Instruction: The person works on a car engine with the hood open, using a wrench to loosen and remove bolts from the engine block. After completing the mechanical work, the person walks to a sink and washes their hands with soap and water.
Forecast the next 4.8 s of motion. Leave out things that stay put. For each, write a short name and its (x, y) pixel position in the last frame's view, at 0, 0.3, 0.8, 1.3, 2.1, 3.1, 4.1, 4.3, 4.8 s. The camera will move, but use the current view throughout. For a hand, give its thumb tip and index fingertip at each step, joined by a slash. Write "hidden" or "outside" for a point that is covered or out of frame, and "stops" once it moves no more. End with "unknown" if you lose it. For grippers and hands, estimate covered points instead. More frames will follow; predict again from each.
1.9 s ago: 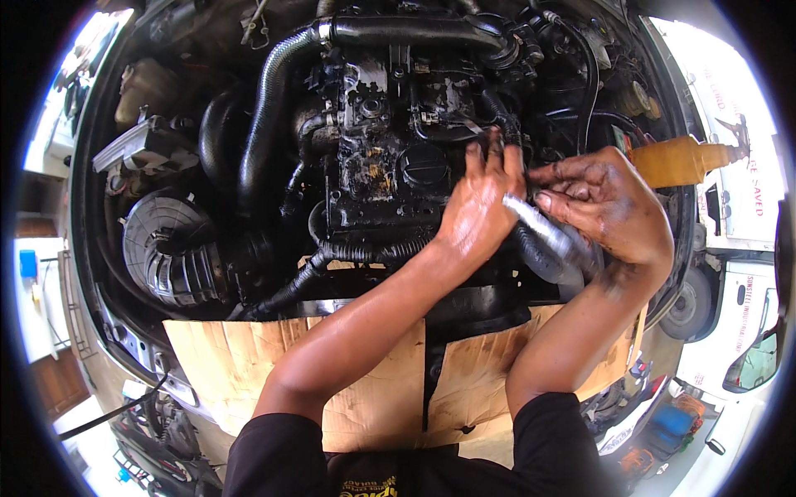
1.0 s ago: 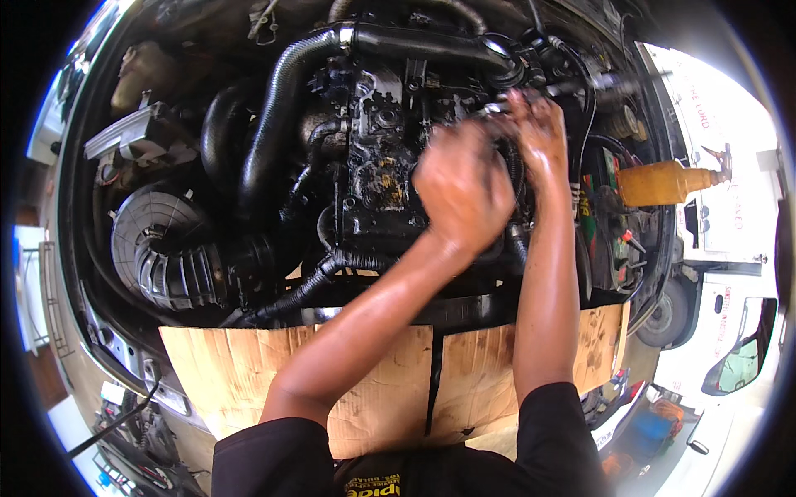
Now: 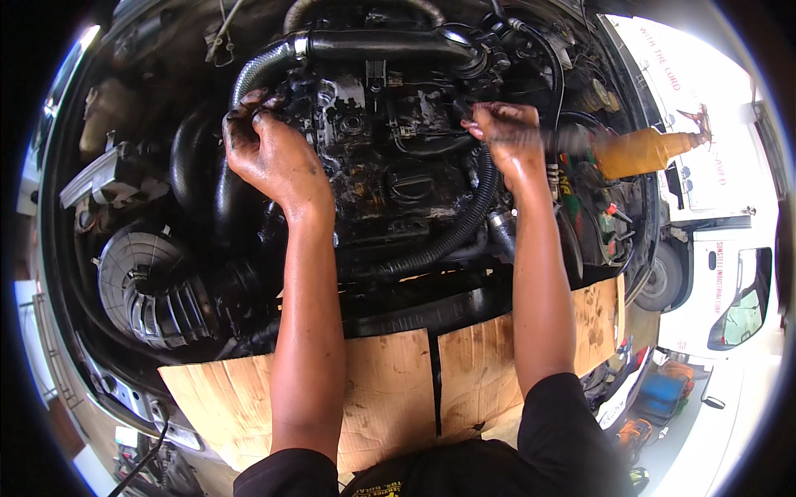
long rusty metal T-handle wrench: (547, 139) (559, 165) (521, 192) (519, 199) (517, 208) (500, 209) (521, 177) (536, 152) (551, 136)
left hand: (264, 111)/(266, 90) (273, 107)/(277, 88) (271, 105)/(274, 88) (272, 104)/(277, 86) (279, 103)/(283, 88) (285, 102)/(291, 90) (278, 104)/(281, 88) (276, 103)/(280, 88) (273, 103)/(274, 87)
right hand: (480, 103)/(486, 106) (478, 119)/(476, 124) (440, 124)/(440, 115) (433, 140)/(430, 117) (434, 148)/(427, 132) (447, 147)/(442, 124) (418, 133)/(419, 126) (416, 116)/(424, 111) (403, 125)/(411, 116)

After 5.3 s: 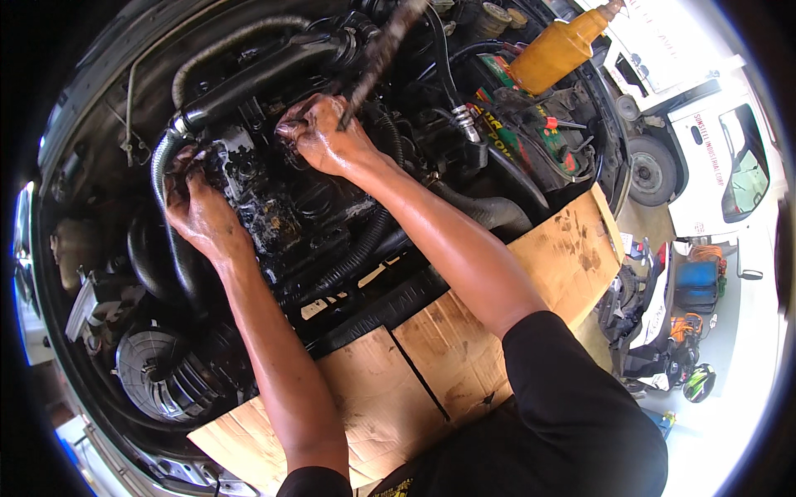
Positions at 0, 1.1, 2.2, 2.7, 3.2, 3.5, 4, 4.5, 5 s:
long rusty metal T-handle wrench: (383, 52) (395, 72) (422, 112) (408, 135) (403, 184) (413, 184) (316, 236) (359, 185) (370, 173)
left hand: (196, 161)/(195, 143) (196, 167)/(195, 148) (197, 169)/(196, 148) (187, 175)/(186, 159) (216, 153)/(224, 139) (308, 128)/(315, 159) (294, 186)/(275, 185) (221, 210)/(266, 213) (166, 225)/(184, 202)
right hand: (288, 126)/(291, 125) (288, 112)/(290, 119) (297, 129)/(298, 119) (285, 131)/(281, 124) (290, 136)/(286, 126) (302, 115)/(296, 103) (282, 126)/(253, 119) (272, 156)/(267, 138) (274, 143)/(272, 126)

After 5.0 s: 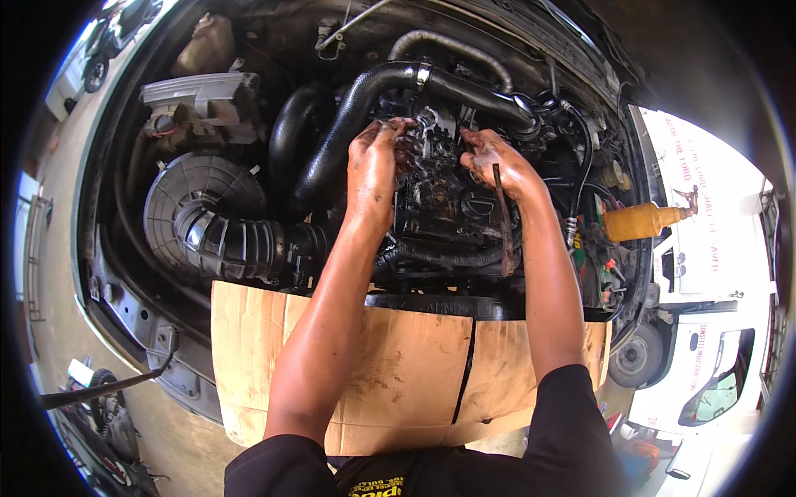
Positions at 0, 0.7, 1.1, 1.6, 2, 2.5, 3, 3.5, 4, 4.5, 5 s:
long rusty metal T-handle wrench: (502, 217) (503, 217) (503, 207) (493, 182) (481, 199) (441, 182) (392, 185) (360, 186) (364, 180) (358, 186) (351, 196)
left hand: (397, 122)/(412, 124) (367, 127)/(383, 124) (379, 126)/(395, 125) (377, 127)/(393, 126) (376, 126)/(391, 127) (389, 138)/(396, 138) (399, 146)/(397, 135) (390, 154)/(383, 148) (394, 134)/(395, 139) (390, 139)/(395, 141) (390, 143)/(394, 144)
right hand: (462, 147)/(462, 135) (454, 143)/(444, 134) (458, 136)/(449, 126) (452, 131)/(447, 120) (444, 140)/(445, 131) (412, 125)/(417, 122) (429, 121)/(431, 112) (473, 135)/(472, 122) (472, 130)/(472, 117) (474, 131)/(475, 117) (465, 131)/(465, 119)

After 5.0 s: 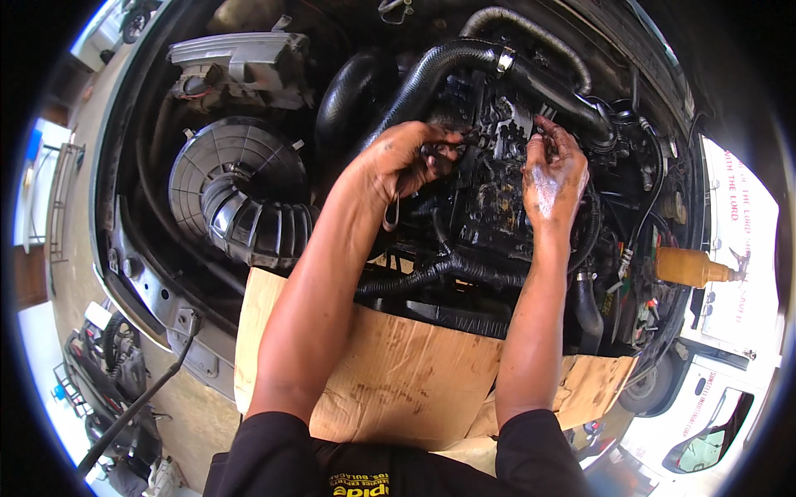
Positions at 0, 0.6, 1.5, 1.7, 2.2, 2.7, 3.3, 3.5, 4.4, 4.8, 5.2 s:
long rusty metal T-handle wrench: (400, 186) (409, 187) (464, 141) (478, 153) hidden hidden (527, 197) (550, 203) (559, 199) (525, 200) (526, 222)
left hand: (453, 132)/(457, 134) (458, 129)/(464, 131) (474, 157)/(468, 152) (482, 169)/(469, 167) (486, 151)/(481, 146) (620, 102)/(606, 78) (483, 143)/(487, 129) (509, 153)/(513, 139) (552, 167)/(537, 169) (544, 158)/(535, 183) (534, 175)/(523, 193)
right hand: (539, 133)/(540, 118) (549, 135)/(551, 119) (563, 136)/(568, 123) (568, 138)/(572, 124) (546, 137)/(545, 118) (530, 132)/(523, 115) (528, 155)/(526, 143) (541, 161)/(541, 143) (550, 157)/(541, 136) (538, 148)/(524, 132) (530, 140)/(512, 136)

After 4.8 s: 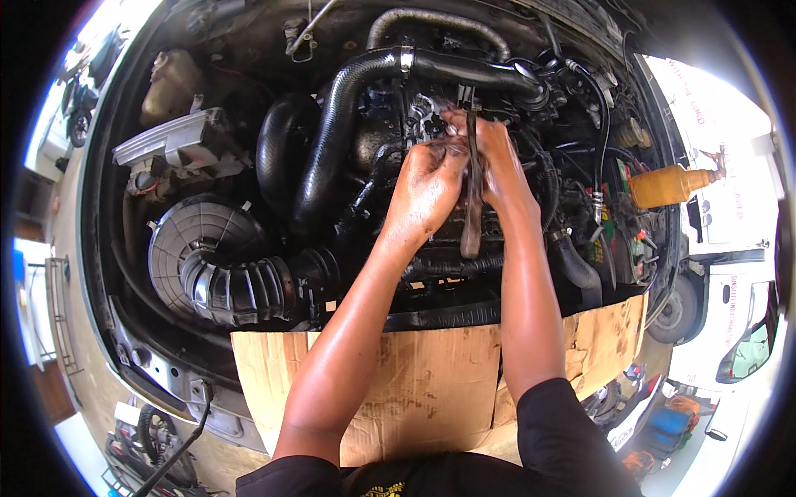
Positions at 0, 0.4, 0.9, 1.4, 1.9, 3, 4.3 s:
long rusty metal T-handle wrench: (473, 186) (484, 207) (466, 192) (487, 214) (466, 202) (460, 207) (440, 209)
left hand: (469, 141)/(471, 167) (467, 160)/(465, 181) (461, 157)/(463, 176) (472, 170)/(474, 190) (461, 161)/(482, 180) (464, 159)/(477, 175) (452, 157)/(464, 173)
right hand: (468, 132)/(452, 122) (460, 128)/(444, 130) (459, 127)/(444, 128) (462, 136)/(449, 137) (467, 147)/(450, 135) (458, 133)/(451, 134) (454, 130)/(443, 137)

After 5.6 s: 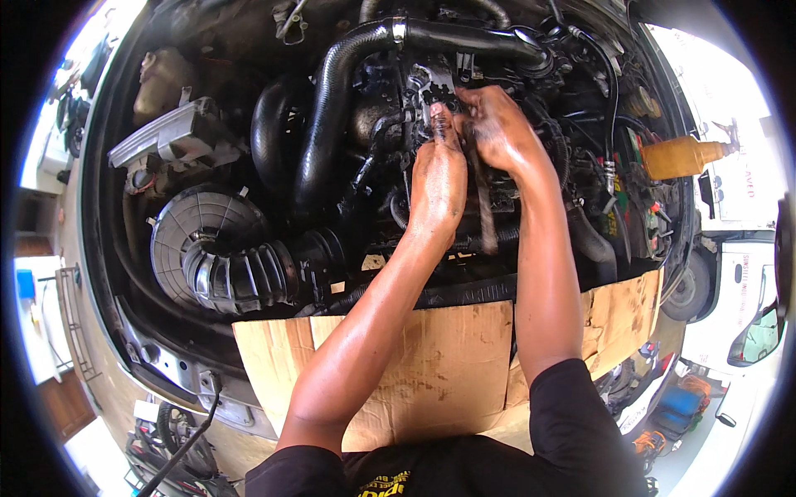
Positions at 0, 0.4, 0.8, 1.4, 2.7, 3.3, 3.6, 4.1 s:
long rusty metal T-handle wrench: (480, 189) (494, 206) (514, 207) (509, 205) (502, 190) (517, 209) (533, 210) (509, 197)
left hand: (438, 104)/(454, 132) (452, 111)/(459, 167) (464, 121)/(467, 168) (467, 131)/(470, 162) (461, 123)/(468, 161) (471, 129)/(474, 170) (487, 138)/(479, 174) (464, 126)/(466, 159)
right hand: (466, 121)/(465, 100) (469, 121)/(462, 101) (476, 120)/(470, 103) (462, 119)/(463, 106) (462, 109)/(461, 101) (464, 127)/(462, 104) (475, 136)/(468, 113) (458, 115)/(452, 92)

